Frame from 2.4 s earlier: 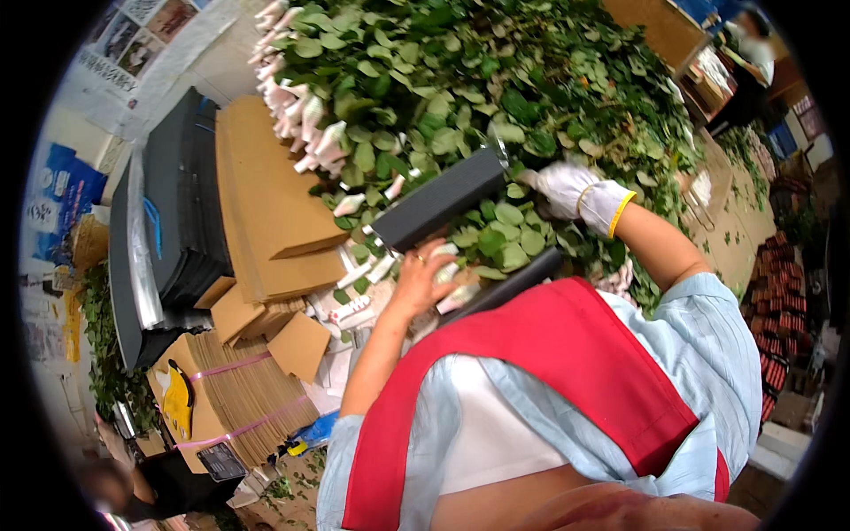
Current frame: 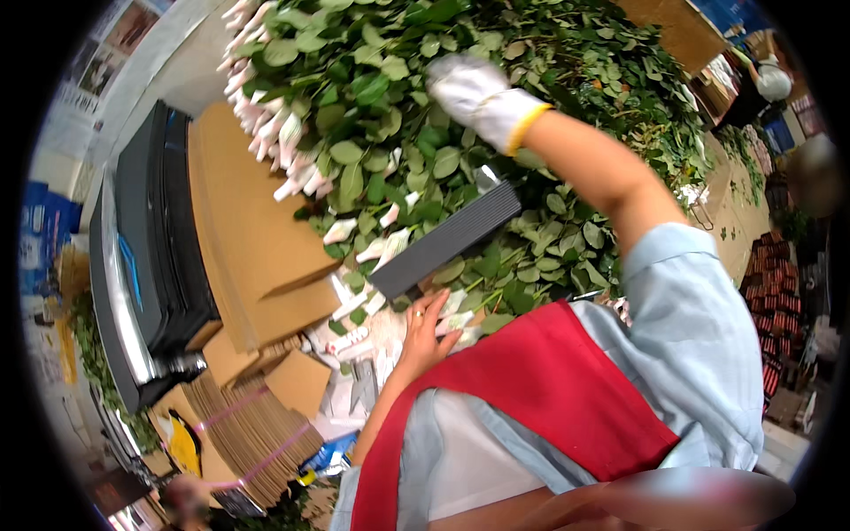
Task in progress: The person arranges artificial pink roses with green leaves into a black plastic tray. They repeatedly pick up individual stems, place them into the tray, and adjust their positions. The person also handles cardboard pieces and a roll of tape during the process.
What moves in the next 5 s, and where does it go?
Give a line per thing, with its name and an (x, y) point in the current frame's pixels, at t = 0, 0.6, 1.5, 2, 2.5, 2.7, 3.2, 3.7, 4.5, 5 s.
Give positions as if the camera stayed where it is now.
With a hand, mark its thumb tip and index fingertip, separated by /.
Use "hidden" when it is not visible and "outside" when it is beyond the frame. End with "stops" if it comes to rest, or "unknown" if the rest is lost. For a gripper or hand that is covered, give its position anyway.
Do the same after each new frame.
pink rose with leafy stem: (425, 86) (352, 182) hidden hidden hidden hidden hidden hidden hidden hidden
pink rose with leafy stem: hidden hidden (394, 75) (501, 59) (534, 252) (524, 249) (530, 248) (531, 252) (484, 261) (484, 261)
pink rose with leafy stem: hidden hidden hidden hidden hidden hidden hidden hidden (549, 60) (553, 165)
left hand: (459, 332)/(452, 298) (454, 324)/(439, 285) (456, 332)/(452, 301) (457, 326)/(452, 300) (460, 326)/(446, 293) (455, 323)/(439, 292) (450, 322)/(432, 292) (449, 320)/(433, 295) (464, 318)/(444, 285) (462, 313)/(448, 283)
right hand: (459, 98)/(452, 84) (441, 123)/(439, 110) (418, 66)/(412, 53) (532, 29)/(528, 23) (592, 200)/(575, 183) (560, 213)/(548, 204) (548, 211)/(554, 206) (568, 228)/(570, 220) (553, 82)/(537, 53) (577, 211)/(554, 189)

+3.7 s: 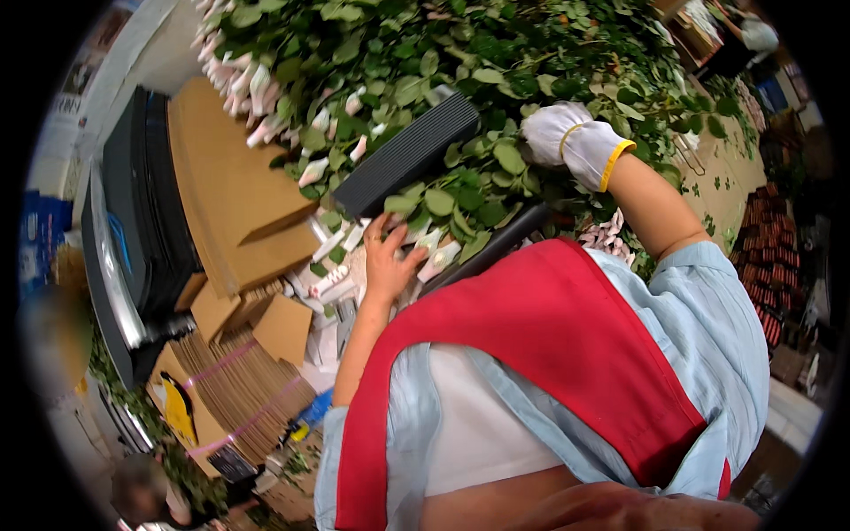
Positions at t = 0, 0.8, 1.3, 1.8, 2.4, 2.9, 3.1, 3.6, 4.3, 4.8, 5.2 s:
pink rose with leafy stem: (498, 166) (448, 174) stops
pink rose with leafy stem: hidden outside (495, 79) (492, 198) (479, 196) (485, 196) (483, 200) (483, 204) (506, 172) (468, 212) (470, 205)
left hand: (426, 249)/(408, 225) (442, 247)/(419, 214) (440, 241)/(422, 212) (436, 245)/(424, 214) (369, 230)/(368, 232) (393, 285)/(391, 281) (409, 292)/(403, 285) (425, 289)/(407, 274) (448, 268)/(435, 239) (454, 265)/(443, 234) (453, 264)/(446, 237)
right hand: (541, 149)/(543, 143) (499, 3)/outside (533, 112)/(506, 92) (479, 218)/(453, 211) (483, 216)/(447, 214) (483, 215)/(443, 211) (482, 214)/(441, 212) (480, 220)/(442, 218) (483, 165)/(452, 149) (464, 227)/(464, 210) (460, 219)/(456, 208)

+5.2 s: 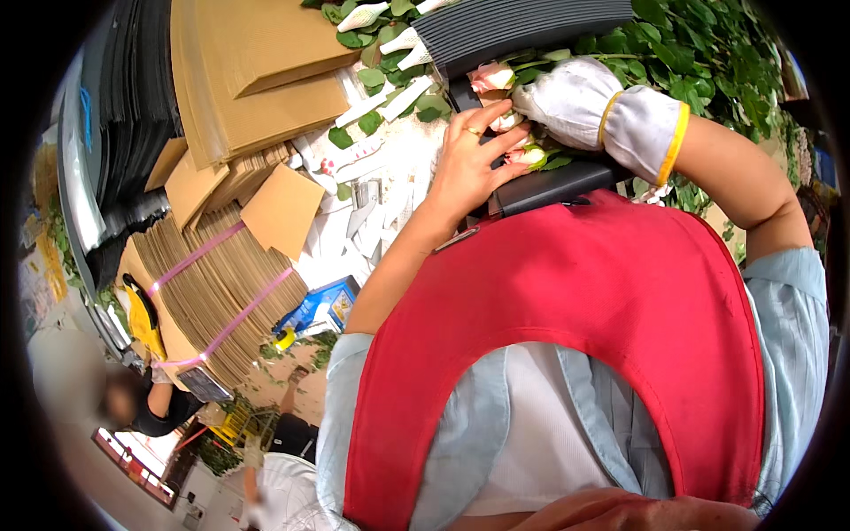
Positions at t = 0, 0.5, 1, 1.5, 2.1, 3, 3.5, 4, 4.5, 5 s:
small brown cardboard piece: (282, 210) (282, 210) (282, 210) (282, 210) (282, 210) (282, 210) (282, 210) (282, 210) (388, 154) (531, 105)
black corrugated divider sheet: hidden hidden hidden hidden hidden (585, 197) (595, 190) (534, 114) (551, 110) (567, 106)
pink rose with leafy stem: (560, 64) outside outside (593, 74) (559, 66) (580, 78) (580, 78) hidden hidden hidden
left hand: (522, 170)/(525, 135) (508, 144)/(517, 114) (512, 138)/(507, 92) (508, 131)/(499, 95) (512, 132)/(503, 92) (518, 138)/(501, 99) (518, 126)/(505, 93) (472, 70)/(461, 60) (467, 82)/(462, 83) (458, 65)/(447, 71)
right hand: (548, 119)/(546, 105) (528, 97)/(532, 84) outside (557, 61)/(564, 51) (542, 80)/(536, 72) (668, 123)/(643, 89) (631, 233)/(608, 209) (539, 123)/(500, 84) (308, 207)/(297, 180) (542, 97)/(553, 102)

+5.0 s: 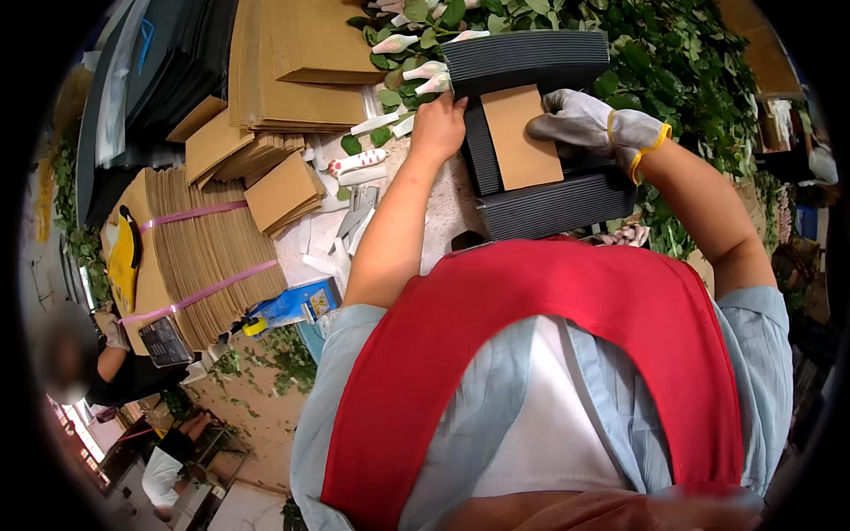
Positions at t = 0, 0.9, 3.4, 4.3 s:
black corrugated divider sheet: (551, 143) (558, 141) (564, 131) (564, 131)
left hand: (464, 99)/(454, 104) (502, 135)/(487, 79) (516, 179)/(519, 134) (513, 181)/(519, 137)
right hand: (531, 130)/(539, 136) (571, 117)/(565, 108) unknown

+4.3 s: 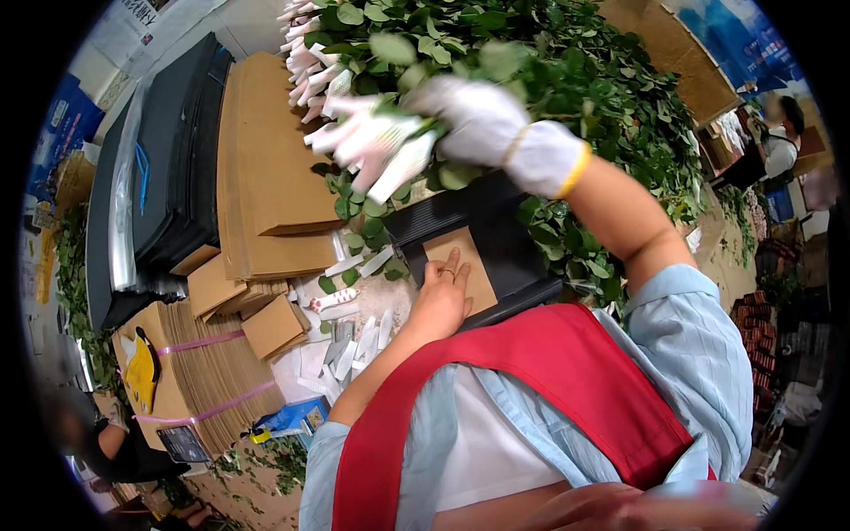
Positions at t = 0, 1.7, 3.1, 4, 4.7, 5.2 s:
small bunch of pink roses: hidden (771, 108) (392, 208) hidden (519, 238) (517, 237)
left hand: (465, 304)/(465, 265) (460, 292)/(462, 261) (354, 389)/(346, 384) (458, 289)/(458, 277) (462, 312)/(469, 292) (457, 318)/(464, 294)

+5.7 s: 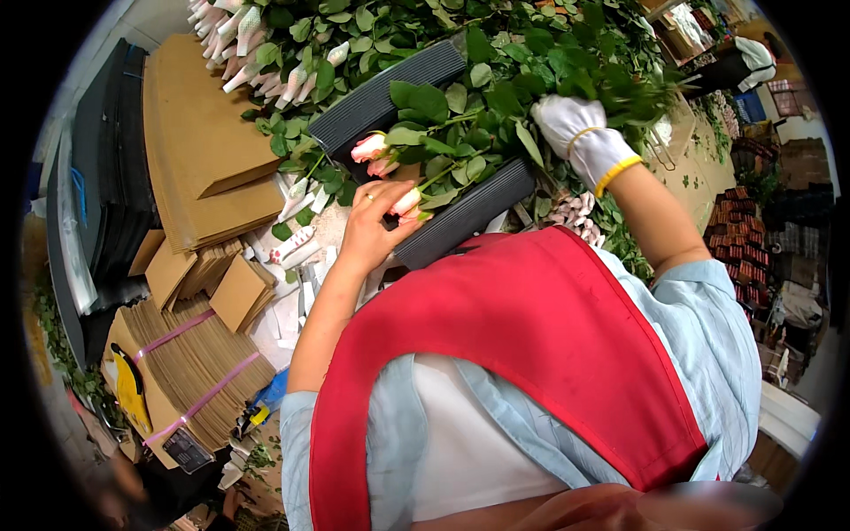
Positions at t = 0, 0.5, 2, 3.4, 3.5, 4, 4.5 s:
small bunch of pink roses: (498, 126) (463, 140) (486, 134) (457, 127) stops
pink roses in white mesh sleeves: hidden hidden hidden outside outside (401, 58) (401, 58)
left hand: (416, 223)/(410, 185) (422, 225)/(412, 184) (400, 192)/(391, 164) (404, 229)/(398, 198) (405, 230)/(398, 195) (407, 211)/(391, 173) (404, 215)/(389, 177)
right hand: (565, 126)/(561, 119) (425, 145)/(437, 132) (502, 140)/(482, 100) outside outside outside outside

